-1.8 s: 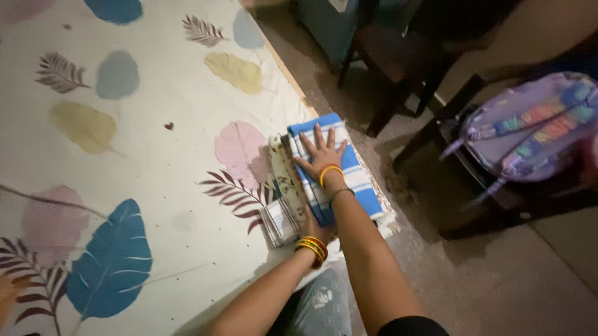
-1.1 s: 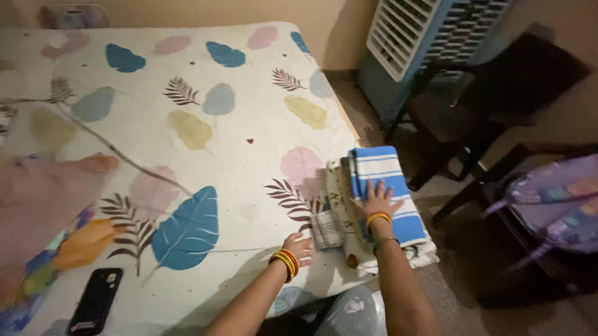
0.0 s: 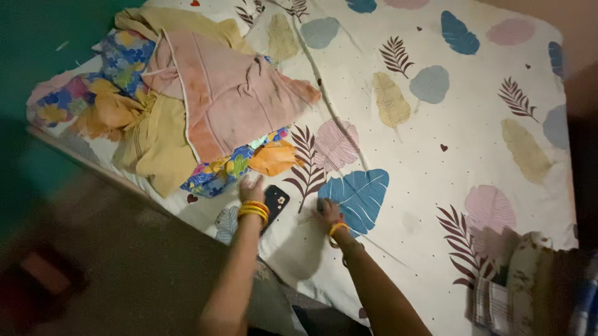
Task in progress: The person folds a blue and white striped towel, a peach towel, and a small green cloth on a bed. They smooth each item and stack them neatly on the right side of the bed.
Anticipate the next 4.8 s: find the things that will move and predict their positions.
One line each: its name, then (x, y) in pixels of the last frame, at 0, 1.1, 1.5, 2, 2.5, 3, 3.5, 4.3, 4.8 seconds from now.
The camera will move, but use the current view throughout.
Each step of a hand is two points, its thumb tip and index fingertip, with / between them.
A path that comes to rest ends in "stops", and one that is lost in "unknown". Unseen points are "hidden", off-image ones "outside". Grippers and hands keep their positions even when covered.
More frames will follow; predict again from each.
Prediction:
peach towel with orange border: (229, 93) (292, 120) (346, 198) (368, 194) (357, 194) (368, 196) (367, 199) (365, 182) (360, 206)
left hand: (261, 177)/(247, 172) (434, 211)/(446, 176) (391, 228)/(401, 233) (332, 199)/(346, 205) (354, 215)/(360, 217) (317, 179)/(318, 177) (238, 156)/(245, 148) (312, 181)/(318, 177) (332, 233)/(345, 217)
right hand: (313, 214)/(323, 198) (351, 187)/(343, 182) (433, 220)/(417, 213) (526, 260)/(510, 250) (436, 249)/(422, 242) (494, 250)/(477, 241) (584, 268)/(570, 255) (460, 231)/(453, 236) (449, 261)/(442, 255)

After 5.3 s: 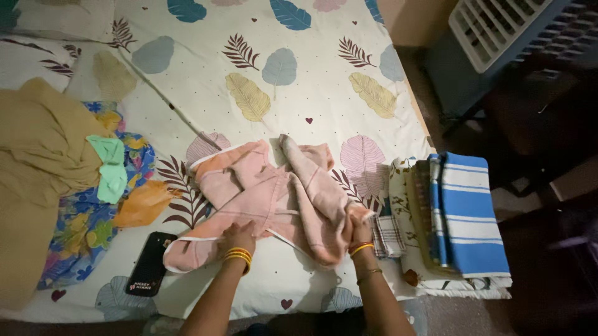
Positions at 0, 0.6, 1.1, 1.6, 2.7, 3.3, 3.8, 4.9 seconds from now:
peach towel with orange border: (276, 203) (264, 196) (259, 206) (259, 209) (259, 215) (258, 211) (269, 202) (308, 205)
left hand: (252, 237)/(251, 223) (273, 201)/(276, 207) (270, 216)/(275, 218) (261, 212)/(264, 209) (275, 231)/(281, 219) (267, 232)/(267, 224) (203, 229)/(201, 219) (206, 220)/(207, 215)
right hand: (352, 215)/(350, 206) (296, 235)/(288, 222) (277, 260)/(279, 227) (309, 218)/(307, 207) (293, 232)/(287, 216) (298, 217)/(295, 210) (347, 141)/(347, 132) (415, 101)/(420, 94)

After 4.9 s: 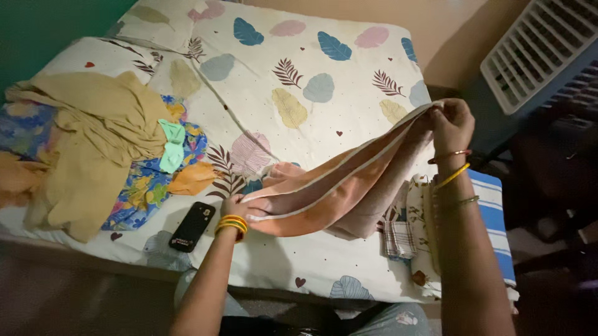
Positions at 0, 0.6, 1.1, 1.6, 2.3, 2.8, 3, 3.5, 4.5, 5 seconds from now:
peach towel with orange border: (336, 191) (337, 204) (337, 203) (337, 205) (341, 204) (369, 100) (346, 129) (340, 144) (342, 62) (314, 170)
left hand: (246, 199)/(246, 195) (245, 225)/(243, 225) (249, 219)/(244, 218) (232, 208)/(232, 207) (235, 202)/(235, 198) outside (180, 33)/(171, 34) (154, 24)/(147, 22) (185, 4)/(178, 0) (228, 199)/(228, 201)
right hand: (437, 109)/(441, 104) (433, 140)/(436, 136) (429, 141)/(433, 138) (447, 164)/(452, 162) (464, 173)/(469, 169) outside (557, 64)/(554, 57) (566, 70)/(561, 53) (535, 69)/(537, 63) (385, 218)/(384, 215)

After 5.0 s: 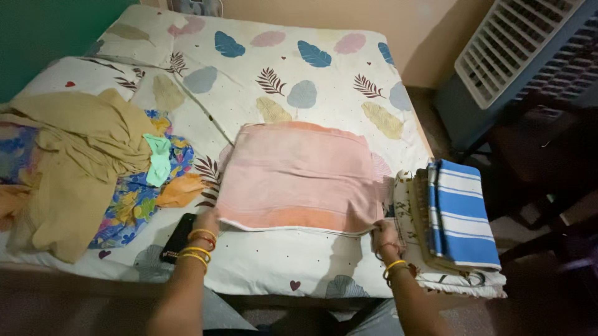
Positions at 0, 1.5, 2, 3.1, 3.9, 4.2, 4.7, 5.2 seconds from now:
peach towel with orange border: (301, 177) (295, 207) (289, 200) (304, 206) (302, 198) (303, 201) (304, 205) (300, 197)
left hand: (217, 214)/(217, 215) (172, 250)/(172, 249) (212, 192)/(203, 178) (232, 170)/(229, 164) (224, 147)/(223, 149) (224, 156)/(224, 153) (229, 161)/(227, 156) (229, 144)/(230, 143)
right hand: (375, 219)/(374, 217) (443, 244)/(437, 245) (367, 189)/(373, 184) (291, 188)/(303, 176) stops

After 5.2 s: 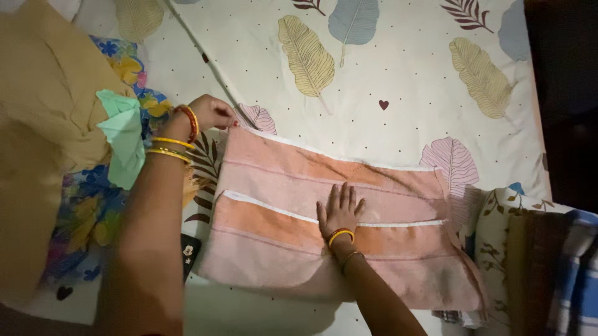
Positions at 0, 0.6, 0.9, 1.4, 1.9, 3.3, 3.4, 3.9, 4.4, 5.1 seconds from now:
peach towel with orange border: (332, 224) (331, 225) (334, 227) (318, 236) (319, 236) (324, 234) (323, 235) (327, 229) (326, 216) (336, 213)
left hand: (235, 124)/(236, 121) (244, 124)/(228, 107) (274, 185)/(257, 162) (278, 220)/(257, 198) (278, 221)/(257, 197) (261, 234)/(251, 203) (249, 234)/(240, 208) (201, 190)/(197, 179) (228, 151)/(222, 148) (262, 186)/(241, 160)
right hand: (320, 203)/(337, 185) (320, 204)/(338, 185) (316, 204)/(335, 185) (384, 193)/(397, 183) (435, 174)/(440, 179) (419, 237)/(417, 225) (416, 234)/(418, 224) (472, 229)/(469, 225) (439, 186)/(446, 183) (393, 205)/(414, 190)

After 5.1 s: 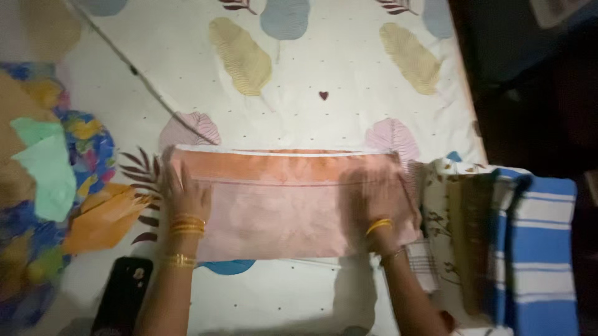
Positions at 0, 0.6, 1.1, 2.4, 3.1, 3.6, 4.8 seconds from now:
peach towel with orange border: (290, 203) (280, 219) (283, 217) (283, 220) (285, 217) (281, 218) (278, 228)
left hand: (209, 188)/(181, 165) (201, 266)/(193, 240) (185, 249)/(175, 242) (269, 185)/(268, 170) (260, 165)/(256, 162) (262, 166)/(256, 160) (291, 307)/(282, 266)
right hand: (347, 187)/(363, 169) (365, 247)/(374, 225) (371, 245)/(361, 239) (304, 179)/(306, 172) (325, 169)/(325, 162) (374, 163)/(373, 162) (379, 249)/(372, 240)

